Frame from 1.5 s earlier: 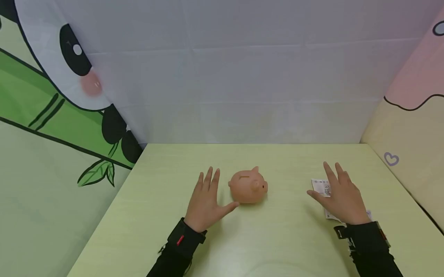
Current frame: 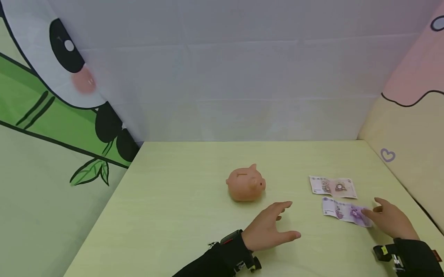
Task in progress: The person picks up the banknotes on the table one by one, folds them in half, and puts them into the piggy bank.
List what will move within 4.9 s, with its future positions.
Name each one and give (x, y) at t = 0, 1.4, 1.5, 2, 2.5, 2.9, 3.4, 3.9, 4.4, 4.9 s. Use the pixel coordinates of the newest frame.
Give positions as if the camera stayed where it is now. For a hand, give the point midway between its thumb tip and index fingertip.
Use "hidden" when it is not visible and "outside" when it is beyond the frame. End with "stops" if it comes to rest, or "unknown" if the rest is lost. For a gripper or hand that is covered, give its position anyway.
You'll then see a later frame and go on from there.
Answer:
purple toy banknote: (346, 212) (341, 200) (340, 199) (337, 194) (318, 213) (300, 229) (290, 211) (283, 177) (268, 164) (254, 167)
left hand: (289, 216) (301, 206) (301, 205) (298, 202) (296, 210) (284, 210) (269, 196) (252, 177) (235, 170) (225, 170)
right hand: (360, 203) (344, 203) (343, 202) (333, 198) (326, 208) (322, 212) (310, 197) (295, 180) (276, 172) (267, 170)

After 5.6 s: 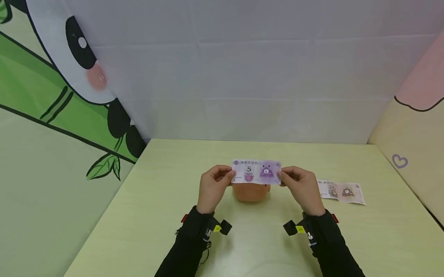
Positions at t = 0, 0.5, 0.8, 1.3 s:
left hand: (228, 170) (230, 172) (232, 174) (239, 177)

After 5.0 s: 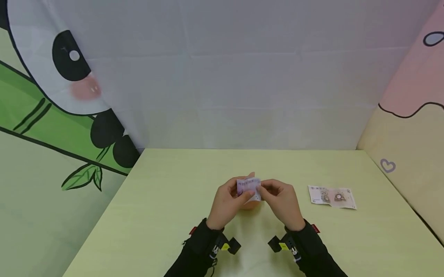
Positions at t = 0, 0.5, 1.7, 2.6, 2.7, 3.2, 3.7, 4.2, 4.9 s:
purple toy banknote: (249, 189) (249, 189) (247, 187) (249, 186) (250, 186) (255, 182) stops
left hand: (246, 184) (243, 185) (237, 185) (236, 184) (238, 185) (245, 181) (244, 181) (247, 180) (247, 182)

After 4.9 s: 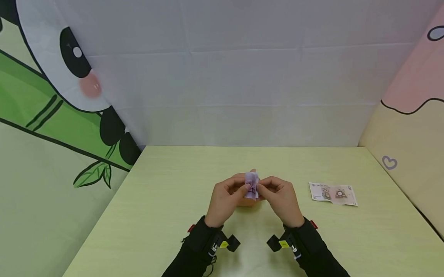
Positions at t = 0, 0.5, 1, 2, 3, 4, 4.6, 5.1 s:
left hand: (245, 183) (244, 183) (244, 183) (243, 182) (249, 187) (249, 188) stops

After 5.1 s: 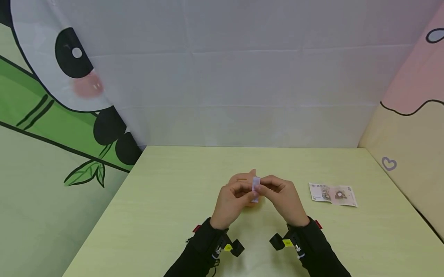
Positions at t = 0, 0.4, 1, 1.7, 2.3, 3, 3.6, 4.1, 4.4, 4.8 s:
purple toy banknote: (256, 189) (255, 189) (260, 180) (252, 168) (243, 171) (242, 173) (242, 175) stops
left hand: (251, 191) (251, 191) (244, 186) (231, 179) (234, 182) stops
right hand: (249, 185) (249, 186) (254, 177) (246, 166) (237, 170) (235, 172) (236, 175) (236, 172) (236, 174) (236, 177)

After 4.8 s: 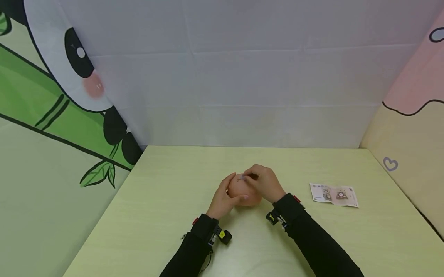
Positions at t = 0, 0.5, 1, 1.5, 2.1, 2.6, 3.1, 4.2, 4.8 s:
right hand: (237, 177) (237, 179) (237, 180) (236, 180) (231, 188) (246, 177) (289, 171) (350, 208) (348, 215)

